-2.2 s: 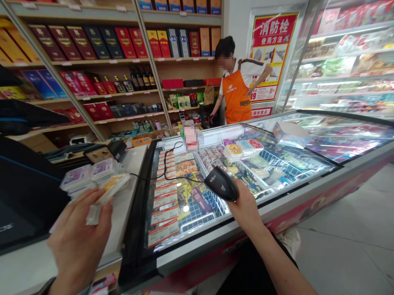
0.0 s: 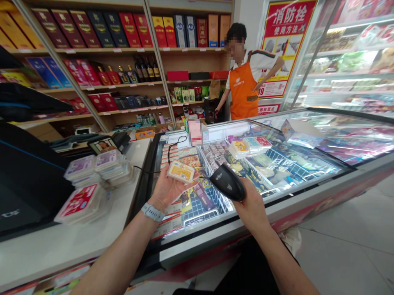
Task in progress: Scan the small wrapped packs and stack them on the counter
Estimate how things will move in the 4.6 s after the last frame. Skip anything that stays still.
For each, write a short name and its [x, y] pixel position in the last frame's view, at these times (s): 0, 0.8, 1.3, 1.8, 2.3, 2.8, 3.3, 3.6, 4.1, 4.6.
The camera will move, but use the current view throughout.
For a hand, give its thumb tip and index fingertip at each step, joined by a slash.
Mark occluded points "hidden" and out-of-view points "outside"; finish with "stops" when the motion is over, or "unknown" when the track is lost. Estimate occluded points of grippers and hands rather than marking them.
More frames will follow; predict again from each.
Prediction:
black handheld barcode scanner: [228, 183] [228, 182] [226, 182] [219, 179] [217, 178] stops
yellow-label wrapped pack: [181, 172] [188, 168] [186, 161] [182, 158] stops
left hand: [172, 164]/[187, 162] [177, 169]/[180, 167] [181, 168]/[180, 167] [178, 167]/[174, 164] stops
right hand: [235, 194]/[233, 180] [235, 193]/[233, 181] [233, 193]/[231, 180] [228, 190]/[224, 179] [227, 190]/[223, 179] stops

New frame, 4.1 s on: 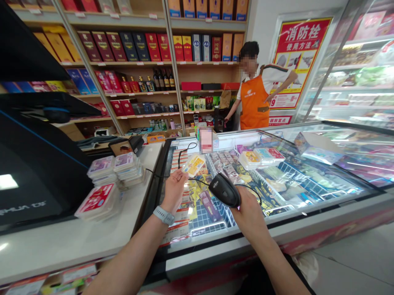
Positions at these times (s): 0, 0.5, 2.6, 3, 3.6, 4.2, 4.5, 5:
black handheld barcode scanner: [224, 190] [227, 191] [248, 195] [249, 194] [240, 196] [234, 199] stops
yellow-label wrapped pack: [195, 166] [195, 166] hidden [257, 155] stops
right hand: [235, 202]/[230, 193] [237, 203]/[232, 191] [253, 206]/[253, 190] [254, 205]/[253, 191] [247, 209]/[246, 194] [243, 211]/[240, 195] stops

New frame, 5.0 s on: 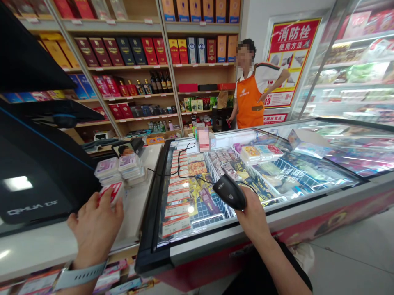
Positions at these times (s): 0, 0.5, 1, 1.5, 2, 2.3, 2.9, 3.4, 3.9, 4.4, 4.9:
black handheld barcode scanner: [230, 192] [230, 192] [230, 191] [230, 192] [229, 193] [228, 193] [229, 193] [228, 193] [228, 193] [227, 190] [224, 186]
red-label wrapped pack: [110, 194] [117, 192] [164, 175] [198, 167] [195, 167] [195, 166] [195, 164] [193, 163] stops
left hand: [121, 198]/[110, 189] [121, 200]/[118, 187] [163, 177]/[163, 174] [200, 171]/[197, 165] [197, 171]/[195, 167] [196, 171]/[195, 167] [195, 170]/[193, 166] [192, 169]/[186, 164] [190, 169]/[184, 164] stops
right hand: [240, 203]/[236, 189] [240, 203]/[237, 189] [239, 202]/[236, 188] [235, 200]/[236, 187] [237, 202]/[234, 188] [235, 202]/[233, 188] [236, 202]/[234, 188] [236, 202]/[234, 188] [236, 202]/[234, 188] [235, 200]/[232, 186] [233, 196]/[229, 184]

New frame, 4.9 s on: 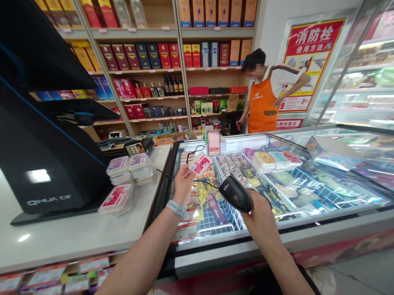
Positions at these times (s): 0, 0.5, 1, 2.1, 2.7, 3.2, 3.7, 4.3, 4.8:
black handheld barcode scanner: [236, 194] [236, 193] [235, 193] [235, 192] [235, 192] [235, 192] [237, 195] [251, 197] [263, 199]
red-label wrapped pack: [200, 165] [201, 164] [201, 164] [201, 165] [201, 165] [200, 165] [206, 168] [230, 171] [259, 154]
left hand: [198, 173]/[192, 166] [198, 173]/[193, 167] [198, 173]/[193, 167] [198, 173]/[193, 167] [198, 173]/[193, 167] [198, 173]/[193, 167] [203, 176]/[198, 170] [223, 171]/[220, 167] [252, 159]/[258, 157]
right hand: [246, 207]/[242, 193] [246, 205]/[242, 193] [245, 205]/[241, 194] [245, 205]/[241, 194] [245, 205]/[241, 195] [245, 205]/[241, 194] [249, 209]/[244, 194] [261, 211]/[259, 195] [267, 210]/[271, 196]

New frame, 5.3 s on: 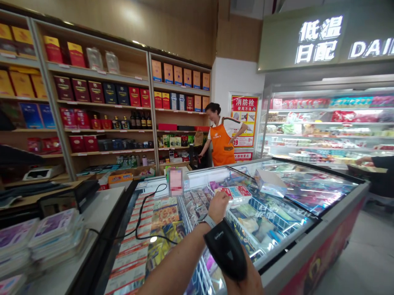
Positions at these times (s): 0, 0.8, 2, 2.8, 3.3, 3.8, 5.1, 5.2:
black handheld barcode scanner: [219, 248] [222, 248] [201, 258] [201, 260] [201, 259] [202, 262] [211, 257] [209, 258]
red-label wrapped pack: [9, 286] [9, 286] [9, 286] [9, 286] outside outside [160, 231] [157, 226]
left hand: [228, 201]/[231, 200] [217, 207]/[218, 196] [141, 252]/[153, 226] unknown

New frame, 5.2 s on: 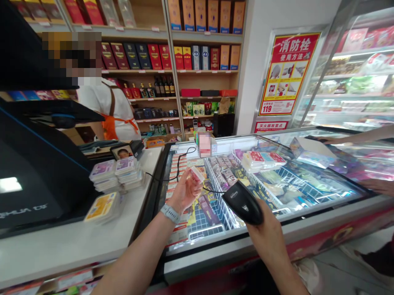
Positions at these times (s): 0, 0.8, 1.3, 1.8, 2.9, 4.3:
black handheld barcode scanner: [243, 203] [243, 203] [242, 202] [236, 196] [231, 194] [230, 194]
red-label wrapped pack: [196, 175] [196, 175] [204, 173] [199, 168] stops
left hand: [192, 169]/[198, 177] [187, 169]/[203, 169] [195, 175]/[198, 174] [195, 173]/[196, 171] [192, 172]/[191, 170] [191, 172]/[190, 170]
right hand: [250, 214]/[248, 200] [249, 214]/[248, 199] [247, 213]/[246, 199] [242, 208]/[241, 195] [240, 206]/[237, 195] [239, 206]/[236, 196]

